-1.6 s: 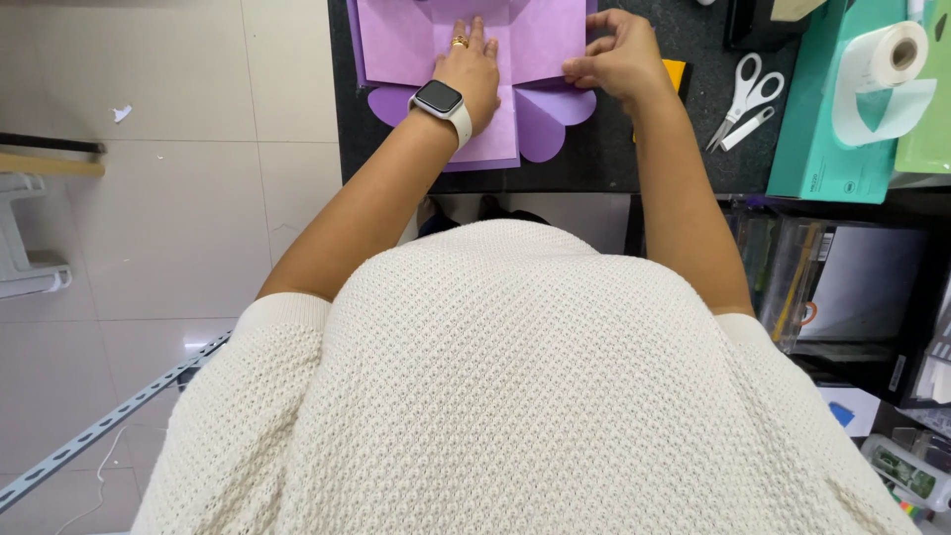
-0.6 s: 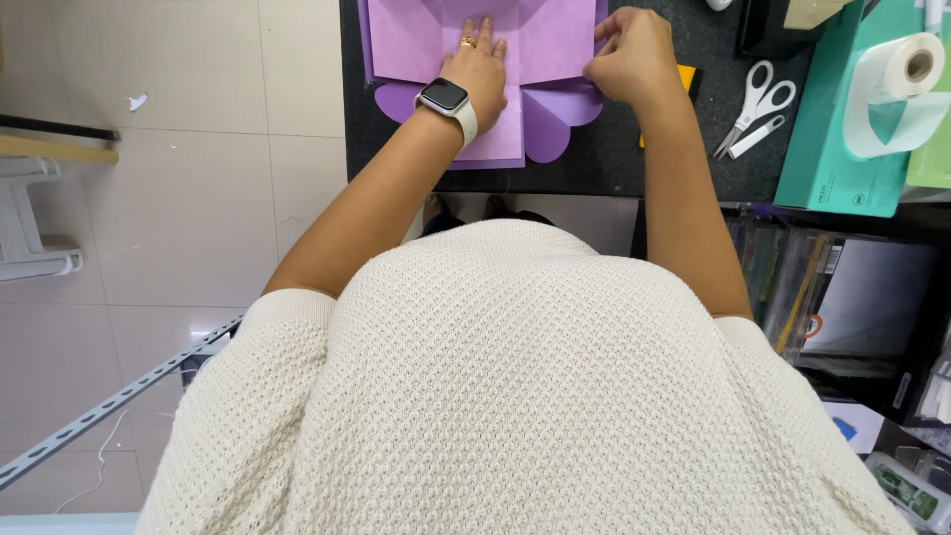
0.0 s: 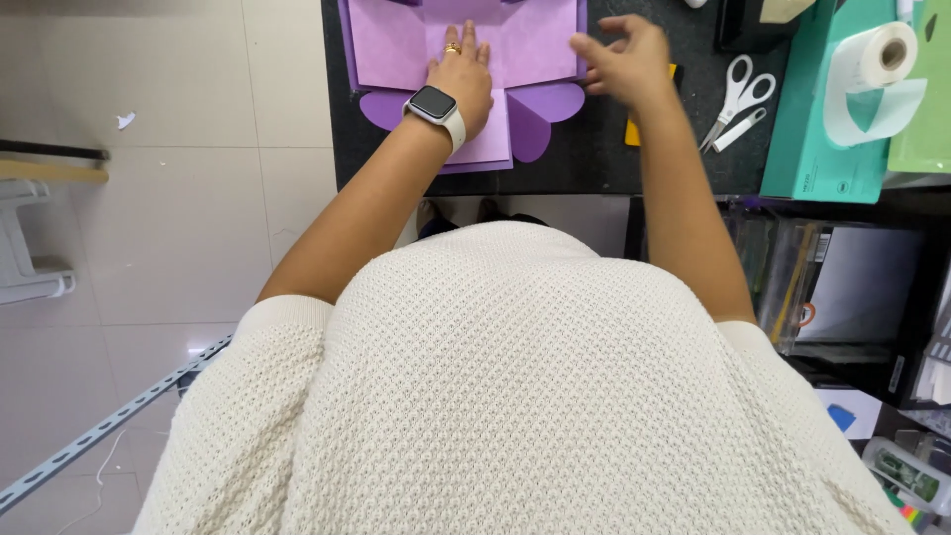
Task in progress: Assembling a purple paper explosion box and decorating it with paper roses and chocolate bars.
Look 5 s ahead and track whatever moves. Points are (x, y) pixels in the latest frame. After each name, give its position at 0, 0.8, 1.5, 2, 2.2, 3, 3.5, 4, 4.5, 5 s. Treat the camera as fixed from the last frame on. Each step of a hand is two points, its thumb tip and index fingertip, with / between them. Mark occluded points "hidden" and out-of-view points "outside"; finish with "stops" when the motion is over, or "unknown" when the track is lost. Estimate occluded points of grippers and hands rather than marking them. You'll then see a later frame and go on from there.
purple paper explosion box: (468, 53) (442, 56) (438, 65) (434, 69) (432, 68) (433, 68) (439, 62) (436, 49) outside outside
light purple cross-shaped paper insert: (465, 45) (447, 52) (437, 59) (434, 63) (432, 62) (432, 63) (440, 67) (437, 55) outside outside
left hand: (488, 97)/(485, 42) (464, 65)/(461, 68) (438, 84)/(469, 72) (436, 88)/(464, 55) (445, 97)/(464, 52) (442, 93)/(463, 47) (453, 95)/(454, 43) (267, 201)/(249, 184) (177, 255)/(171, 247) (130, 234)/(126, 224)
right hand: (576, 41)/(601, 22) (506, 135)/(514, 111) (561, 37)/(571, 13) (549, 9)/(537, 23) (546, 16)/(533, 19) (515, 24)/outside outside (550, 2)/outside outside outside

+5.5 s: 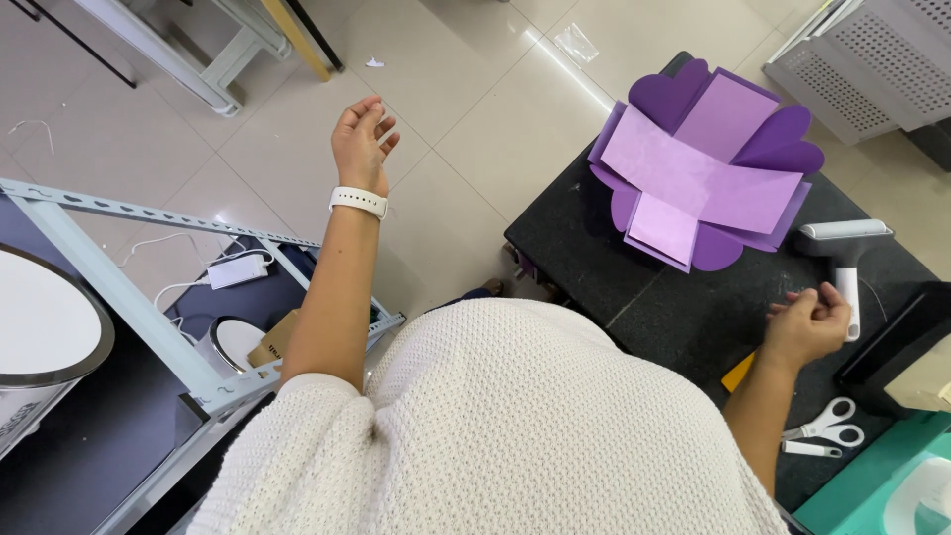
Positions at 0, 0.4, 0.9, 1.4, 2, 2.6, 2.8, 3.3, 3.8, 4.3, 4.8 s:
purple paper explosion box: (692, 172) (692, 172) (692, 172) (692, 172) (692, 172) (692, 172) (692, 172) (692, 172) (692, 172) (695, 189) (713, 195)
left hand: (377, 108)/(378, 102) (355, 115)/(358, 110) (347, 117)/(348, 112) (328, 113)/(330, 108) (309, 118)/(308, 109) (309, 120)/(307, 110) (309, 121)/(308, 109) (420, 130)/(421, 124) (573, 131)/(569, 131) (628, 167)/(642, 142) (637, 152)/(624, 142)
right hand: (816, 294)/(822, 284) (795, 288)/(792, 277) (793, 289)/(788, 277) (791, 288)/(789, 278) (782, 289)/(787, 277) (781, 288)/(785, 276) (780, 287)/(785, 275) (777, 284)/(787, 275) (823, 264)/(816, 258) (690, 204)/(686, 190) (705, 273)/(705, 265)

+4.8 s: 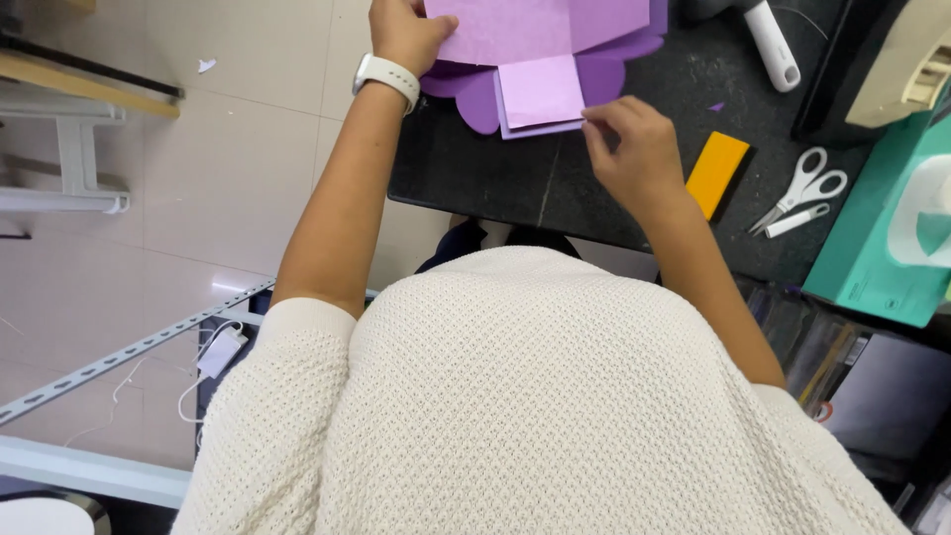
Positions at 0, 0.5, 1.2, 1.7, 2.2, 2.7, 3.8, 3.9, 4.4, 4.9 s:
purple paper explosion box: (535, 37) (551, 88) (551, 88) (553, 62) (547, 45) (523, 45) (533, 52) (532, 52) (528, 45) (538, 51)
light purple cross-shaped paper insert: (528, 22) (591, 48) (575, 52) (546, 44) (546, 36) (528, 38) (542, 50) (540, 50) (532, 50) (539, 56)
left hand: (457, 19)/(435, 17) (511, 94)/(488, 62) (501, 96)/(477, 68) (482, 76)/(458, 56) (469, 90)/(464, 84) (428, 71)/(413, 56) (444, 45)/(432, 19) (433, 49)/(416, 26) (494, 69)/(503, 31) (500, 73)/(499, 44)
right hand: (587, 124)/(584, 115) (560, 132)/(552, 120) (590, 146)/(585, 156) (688, 128)/(702, 154) outside (607, 31)/outside (612, 65)/(648, 34) (615, 67)/(650, 31) (585, 48)/outside (558, 87)/(563, 35)

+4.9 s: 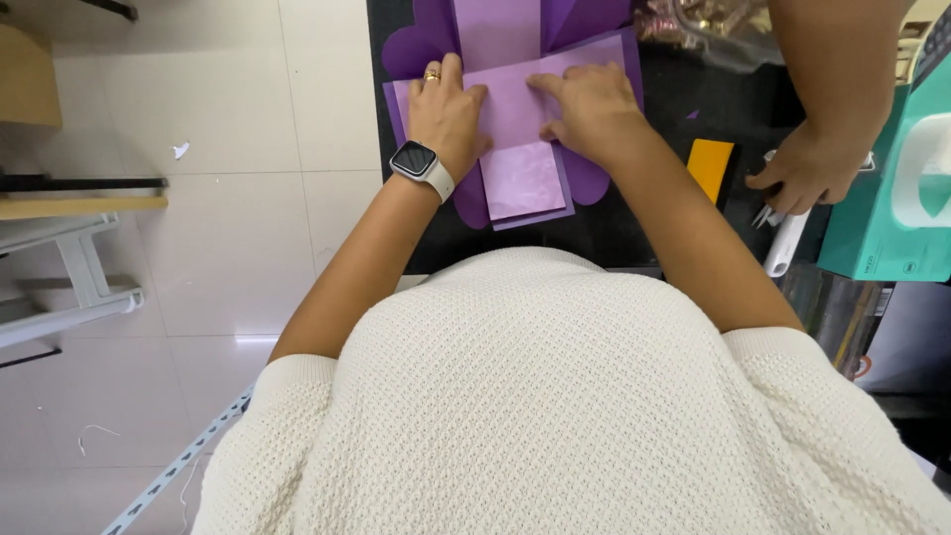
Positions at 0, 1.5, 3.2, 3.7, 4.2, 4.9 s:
purple paper explosion box: (513, 107) (508, 118) (485, 106) stops
light purple cross-shaped paper insert: (513, 104) (508, 117) (488, 106) stops
left hand: (481, 135)/(473, 109) (492, 138)/(500, 104) (630, 204)/(653, 171) (607, 268)/(616, 260) (436, 370)/(431, 350) (467, 356)/(462, 340)
right hand: (539, 133)/(533, 80) (524, 134)/(504, 102) outside unknown

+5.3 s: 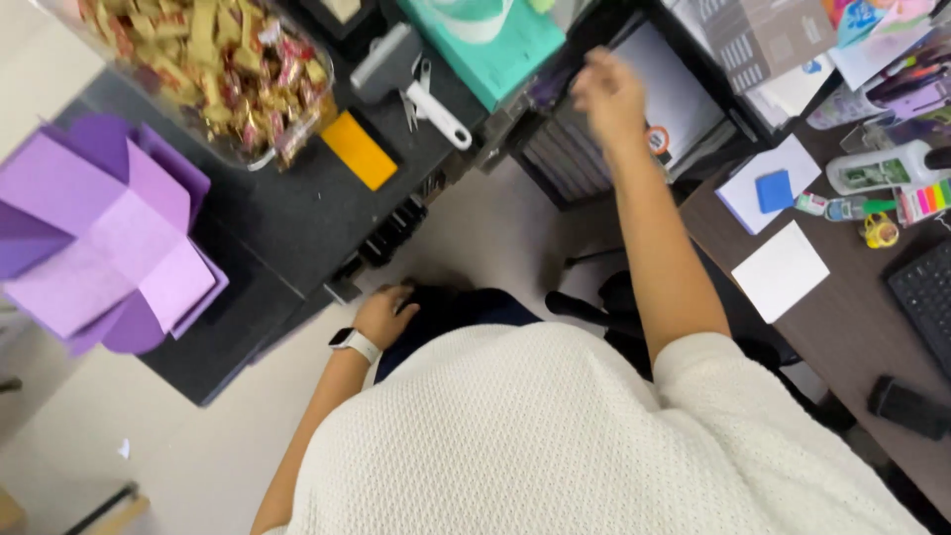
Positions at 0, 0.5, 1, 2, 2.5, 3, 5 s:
left hand: (416, 305)/(410, 290) (421, 213)/(427, 191) outside outside outside outside (651, 13)/outside

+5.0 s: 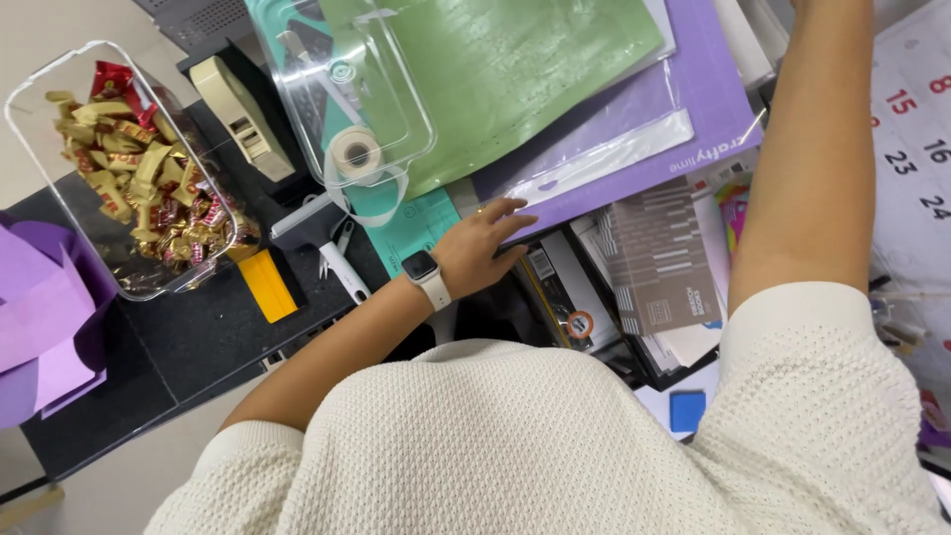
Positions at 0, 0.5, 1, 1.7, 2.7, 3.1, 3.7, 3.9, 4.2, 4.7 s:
purple paper explosion box: (33, 320) (33, 320) (33, 320) (33, 320) (33, 320) (33, 320) (33, 320) (33, 320) (33, 320) (51, 309)
light purple cross-shaped paper insert: (33, 320) (33, 320) (33, 320) (33, 320) (33, 320) (33, 320) (33, 320) (33, 320) (33, 320) (55, 306)
white box of paper roses: hidden hidden outside (351, 117) (104, 261) (174, 256) (255, 174) (245, 175) (156, 210) (156, 210)
coral pink paper rose: hidden hidden hidden (327, 166) outside outside outside outside (30, 302) (46, 299)
left hand: (523, 250)/(536, 220) (455, 260)/(460, 253) (408, 261)/(414, 255) (303, 189)/(276, 166) outside outside outside outside (15, 301)/(7, 296) (32, 303)/(37, 298)

